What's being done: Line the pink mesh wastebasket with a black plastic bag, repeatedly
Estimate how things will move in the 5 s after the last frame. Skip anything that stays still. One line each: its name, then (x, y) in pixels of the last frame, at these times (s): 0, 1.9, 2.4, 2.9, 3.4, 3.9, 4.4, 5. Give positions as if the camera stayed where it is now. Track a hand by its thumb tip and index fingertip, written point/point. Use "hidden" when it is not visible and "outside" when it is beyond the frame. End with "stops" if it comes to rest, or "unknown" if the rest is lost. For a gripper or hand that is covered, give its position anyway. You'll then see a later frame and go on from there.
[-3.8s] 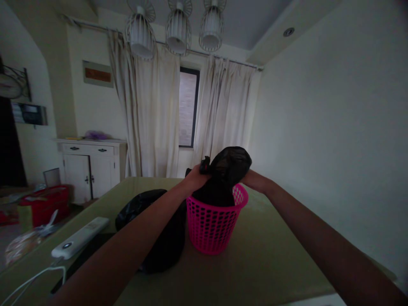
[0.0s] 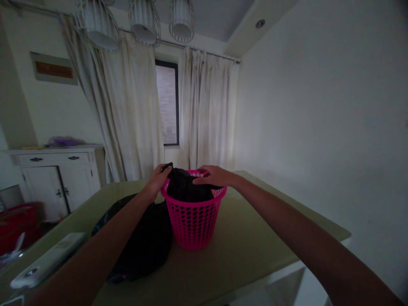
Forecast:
black plastic bag with knotted handles: (190, 190) (245, 217) stops
wide black plastic liner bag: (139, 240) (131, 167) (193, 143) (195, 176) (194, 179) (198, 176) (199, 177) (200, 179)
left hand: (173, 167)/(171, 167) (107, 137)/(123, 122) (181, 172)/(175, 145) (185, 173)/(190, 168) (207, 196)/(204, 181) (196, 206)/(194, 182) (193, 201)/(192, 195) (193, 192)/(194, 186)
right hand: (195, 185)/(197, 178) (172, 194)/(170, 166) (221, 143)/(224, 137) (212, 184)/(207, 180) (196, 164)/(199, 149) (222, 165)/(219, 154) (220, 164)/(223, 159) (222, 174)/(223, 172)

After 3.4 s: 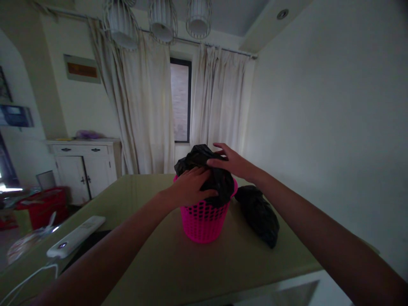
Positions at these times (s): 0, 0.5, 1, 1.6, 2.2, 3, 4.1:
wide black plastic liner bag: (205, 175) (208, 172) (209, 174) (210, 176) (209, 176) (207, 179) (196, 193)
left hand: (218, 193)/(215, 177) (207, 201)/(205, 178) (204, 196)/(203, 190) (204, 187)/(205, 181) (201, 190)/(202, 182) (192, 195)/(194, 189) (182, 224)/(187, 220)
right hand: (209, 160)/(211, 146) (234, 163)/(231, 151) (232, 162)/(235, 157) (233, 172)/(234, 170) (230, 176)/(233, 171) (227, 178)/(230, 172) (228, 175)/(231, 186)

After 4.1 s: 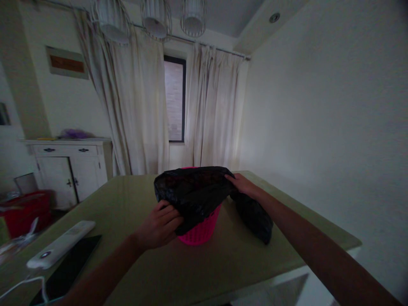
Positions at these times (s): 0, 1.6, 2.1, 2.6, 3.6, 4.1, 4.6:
wide black plastic liner bag: (192, 194) (199, 198) (200, 203) (201, 207) stops
left hand: (178, 226)/(183, 223) (176, 176)/(183, 179) (179, 189)/(178, 190) (209, 192)/(196, 201) (162, 185)/(171, 177) (181, 219)/(182, 214) (180, 222)/(184, 217)

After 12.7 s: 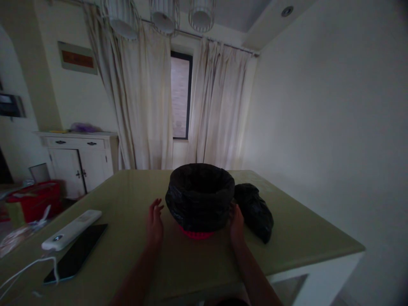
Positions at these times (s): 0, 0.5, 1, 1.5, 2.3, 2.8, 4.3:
wide black plastic liner bag: (200, 198) (198, 198) (202, 191) (208, 191) (211, 184) (206, 167) (131, 186)
left hand: (157, 205)/(159, 200) (174, 176)/(173, 170) (177, 170)/(183, 165) (201, 195)/(202, 177) (204, 188)/(207, 178) (191, 147)/(190, 139) (161, 185)/(162, 185)
right hand: (237, 204)/(228, 203) (222, 176)/(225, 182) (224, 157)/(224, 159) (226, 155)/(228, 156) (235, 151)/(237, 152) (223, 144)/(220, 144) (242, 200)/(241, 188)

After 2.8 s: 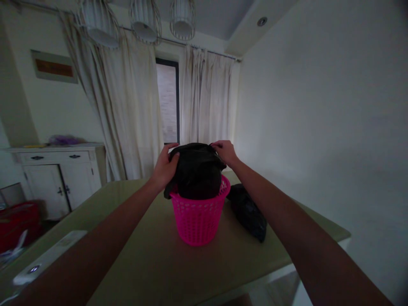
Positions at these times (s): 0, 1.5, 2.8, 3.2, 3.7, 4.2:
black plastic bag with knotted handles: (247, 213) (249, 213) (200, 181) (196, 189) stops
wide black plastic liner bag: (196, 172) (118, 199) (121, 215) stops
left hand: (180, 153)/(179, 145) (152, 194)/(154, 194) (196, 190)/(193, 194) (185, 190)/(195, 180) (184, 187)/(193, 180) (194, 177)/(194, 179)
right hand: (213, 147)/(210, 148) (236, 201)/(234, 189) (213, 141)/(209, 140) (203, 165)/(200, 167) (205, 183)/(199, 174) (217, 177)/(213, 177)

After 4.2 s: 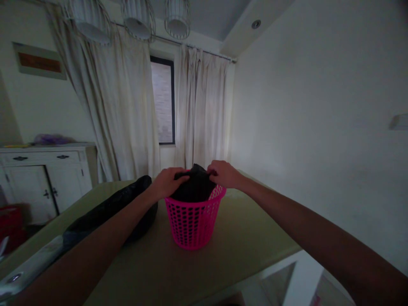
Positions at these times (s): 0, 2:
black plastic bag with knotted handles: (193, 188) (187, 202)
left hand: (188, 177)/(188, 179) (141, 182)/(142, 181)
right hand: (212, 176)/(208, 176) (238, 203)/(226, 191)

